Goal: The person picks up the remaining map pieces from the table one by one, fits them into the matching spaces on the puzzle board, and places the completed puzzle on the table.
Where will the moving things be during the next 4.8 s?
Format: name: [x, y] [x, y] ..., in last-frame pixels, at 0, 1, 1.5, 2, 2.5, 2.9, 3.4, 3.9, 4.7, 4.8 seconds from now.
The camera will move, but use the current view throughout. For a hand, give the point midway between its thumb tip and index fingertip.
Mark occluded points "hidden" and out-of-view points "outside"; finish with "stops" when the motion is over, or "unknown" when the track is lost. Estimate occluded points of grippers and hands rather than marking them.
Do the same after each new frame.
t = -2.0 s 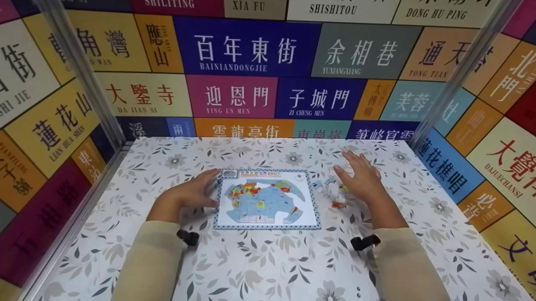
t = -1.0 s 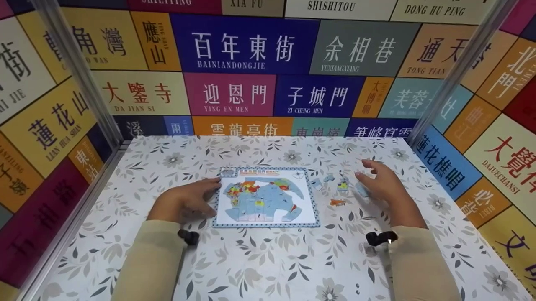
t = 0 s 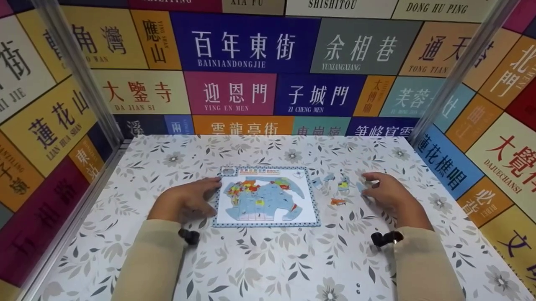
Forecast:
blue curved ocean puzzle piece: [362, 188] [362, 189] [361, 187] [347, 181] [323, 176] [297, 175] [271, 177] [259, 178] [239, 181] [235, 182]
right hand: [367, 180] [366, 187] [366, 186] [352, 181] [327, 174] [302, 173] [276, 176] [264, 177] [244, 181] [241, 182]

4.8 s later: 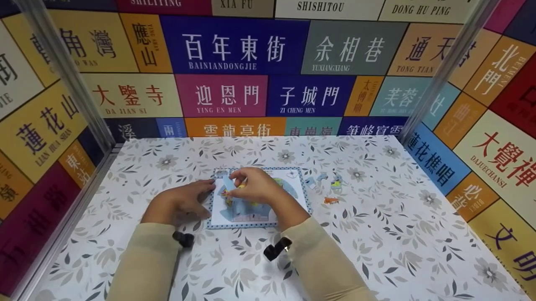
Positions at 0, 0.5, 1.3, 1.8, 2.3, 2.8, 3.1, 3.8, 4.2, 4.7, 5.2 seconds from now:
blue curved ocean puzzle piece: [229, 183] [218, 187] [220, 198] [220, 200] stops
right hand: [235, 183] [223, 186] [226, 197] [225, 200] [225, 201] [221, 200] [221, 201] [221, 201] [221, 201] [231, 187] [236, 181]

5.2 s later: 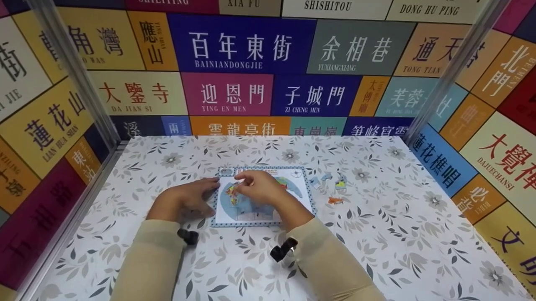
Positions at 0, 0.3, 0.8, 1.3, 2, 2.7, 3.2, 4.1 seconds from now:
right hand: [241, 180] [252, 173] [278, 169] [304, 172] [335, 180] [339, 190] [339, 194] [338, 197]

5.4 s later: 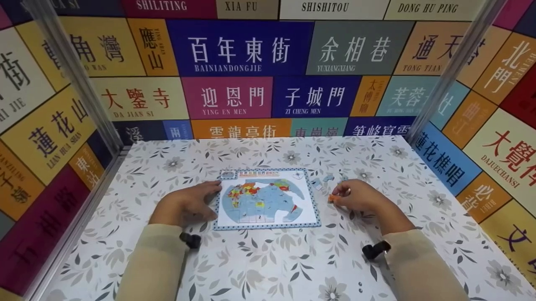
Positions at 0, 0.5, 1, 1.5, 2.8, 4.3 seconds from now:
orange and blue puzzle piece: [334, 198] [323, 191] [303, 184] [282, 181] [260, 176] [255, 184]
right hand: [338, 196] [327, 189] [307, 182] [286, 177] [265, 174] [262, 182]

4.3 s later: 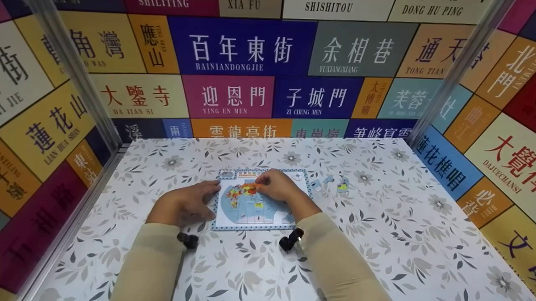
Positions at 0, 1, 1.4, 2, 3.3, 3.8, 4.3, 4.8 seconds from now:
right hand: [261, 183] [262, 181] [263, 181] [263, 181] [268, 174] [283, 168] [308, 165] [321, 167]

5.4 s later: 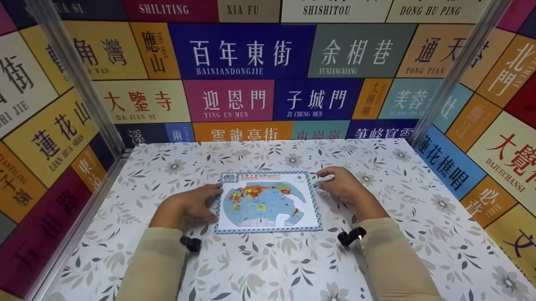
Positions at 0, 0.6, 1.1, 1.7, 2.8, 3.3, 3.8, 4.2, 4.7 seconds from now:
small light blue puzzle piece: [319, 186] [319, 186] [320, 186] [318, 185] [296, 200] [286, 209] [284, 213] stops
right hand: [323, 176] [322, 184] [322, 183] [319, 182] [297, 200] [286, 208] [284, 213] stops

